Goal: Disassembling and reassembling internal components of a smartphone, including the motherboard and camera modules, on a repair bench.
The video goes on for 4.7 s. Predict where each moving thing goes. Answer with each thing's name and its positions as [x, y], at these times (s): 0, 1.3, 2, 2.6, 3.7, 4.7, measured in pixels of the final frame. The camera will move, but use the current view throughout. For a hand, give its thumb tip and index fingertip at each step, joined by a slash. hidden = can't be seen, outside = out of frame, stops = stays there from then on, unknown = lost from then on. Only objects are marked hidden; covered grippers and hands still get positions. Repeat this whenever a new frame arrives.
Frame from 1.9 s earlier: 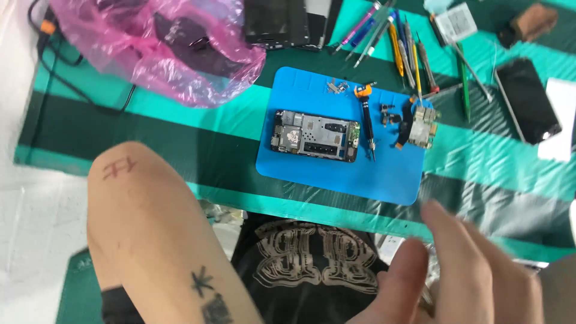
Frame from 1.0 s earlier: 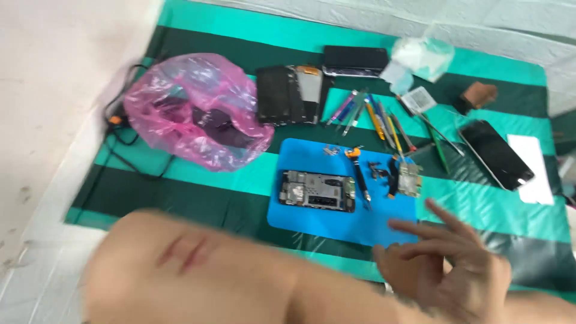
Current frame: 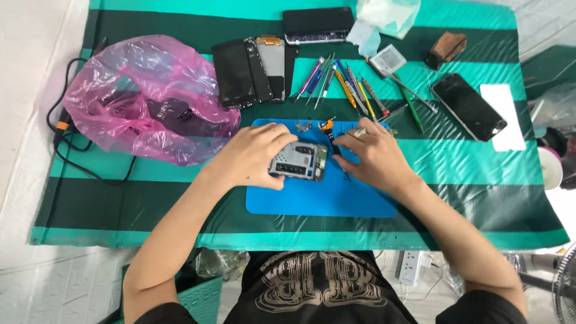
opened smartphone chassis: [290, 159] [301, 139] [306, 140] [321, 135] [298, 136] [290, 151]
left hand: [280, 180]/[292, 143] [294, 151]/[300, 112] [286, 137]/[323, 128] [297, 142]/[300, 115] [295, 142]/[278, 101] [280, 142]/[280, 110]
right hand: [336, 156]/[335, 146] [341, 163]/[344, 151] [344, 167]/[347, 125] [353, 152]/[349, 153] [372, 141]/[368, 140] [380, 163]/[376, 128]

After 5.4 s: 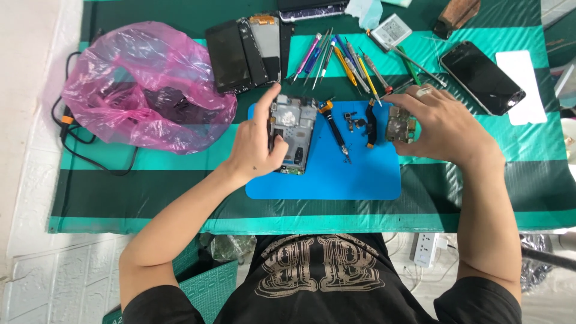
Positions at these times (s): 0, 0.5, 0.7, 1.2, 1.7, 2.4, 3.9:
opened smartphone chassis: [292, 133] [294, 137] [295, 137] [288, 134] [292, 152] [292, 160] [292, 160]
green phone motherboard: [400, 125] [364, 136] [363, 137] [360, 132] [360, 131] [329, 154] [298, 119]
left hand: [279, 134]/[277, 87] [280, 145]/[283, 94] [280, 145]/[283, 95] [280, 134]/[277, 88] [280, 122]/[286, 112] [318, 160]/[321, 120] [298, 131]/[285, 120]
right hand: [398, 146]/[384, 96] [361, 153]/[348, 125] [360, 154]/[345, 129] [359, 142]/[349, 117] [357, 143]/[348, 117] [330, 168]/[327, 131] [364, 123]/[362, 114]

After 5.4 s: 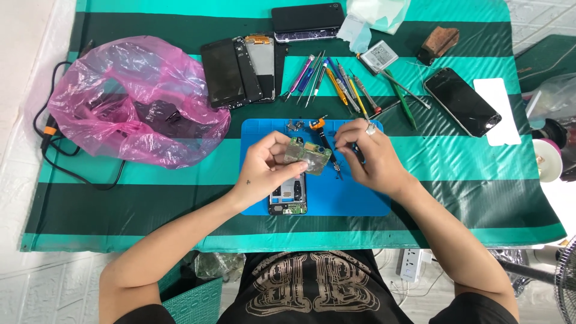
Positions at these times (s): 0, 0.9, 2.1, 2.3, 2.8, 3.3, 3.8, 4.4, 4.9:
green phone motherboard: [308, 156] [309, 166] [323, 171] [324, 170] [323, 170] [324, 167] [326, 167] stops
left hand: [305, 167]/[297, 151] [318, 177]/[315, 158] [317, 174]/[319, 166] [314, 173]/[318, 169] stops
right hand: [337, 146]/[337, 145] [322, 157]/[320, 155] [320, 161]/[324, 163] [321, 163]/[323, 166] [319, 165]/[322, 168] [321, 170]/[332, 153] [318, 176]/[326, 166] stops

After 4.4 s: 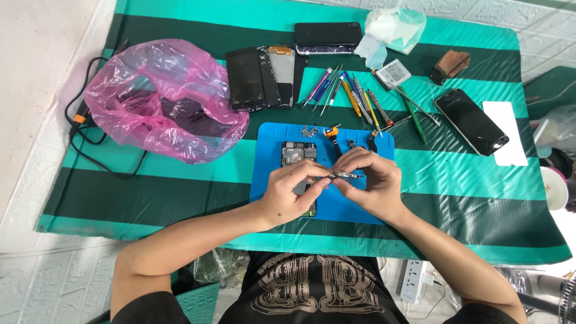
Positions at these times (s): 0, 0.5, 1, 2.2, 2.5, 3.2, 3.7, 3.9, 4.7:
green phone motherboard: [340, 176] [341, 174] [322, 162] [320, 158] [321, 159] [320, 161] [323, 165] stops
left hand: [326, 178]/[332, 175] [326, 176]/[332, 176] [310, 154]/[315, 156] [316, 156]/[312, 156] [316, 157]/[312, 157] [319, 163]/[317, 156] [316, 174]/[321, 157] [314, 165]/[325, 154] [305, 152]/[323, 150]
right hand: [330, 182]/[341, 173] [329, 181]/[339, 172] [352, 153]/[359, 146] [369, 164]/[368, 153] [366, 161]/[370, 155] [376, 163]/[373, 155] [378, 165]/[372, 158] [378, 161]/[373, 154] [368, 161]/[366, 157]

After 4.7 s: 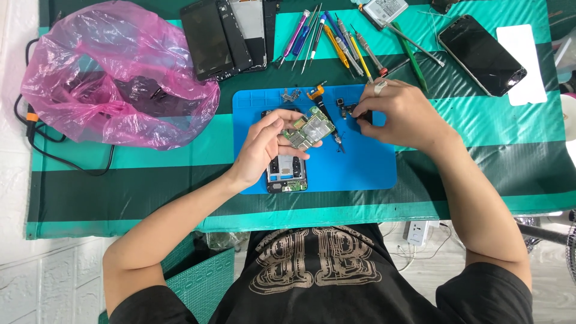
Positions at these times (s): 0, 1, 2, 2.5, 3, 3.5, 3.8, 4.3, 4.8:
green phone motherboard: [309, 130] [309, 131] [318, 145] [314, 140] [313, 142] [314, 142] [314, 142] [313, 145] [311, 158]
small camera module: [357, 110] [357, 110] [357, 110] [357, 110] [351, 115] [342, 122] [328, 139] hidden hidden
left hand: [282, 123]/[305, 116] [281, 122]/[306, 118] [309, 150]/[317, 136] [304, 146]/[311, 132] [306, 147]/[312, 132] [306, 148]/[311, 133] [305, 148]/[312, 133] [306, 152]/[314, 133] [311, 152]/[322, 150]
right hand: [360, 121]/[357, 117] [338, 101]/[335, 90] [369, 111]/[364, 109] [364, 104]/[364, 99] [352, 114]/[350, 103] [343, 127]/[342, 108] [327, 145]/[329, 135] [317, 148]/[318, 151] [316, 160]/[316, 153]

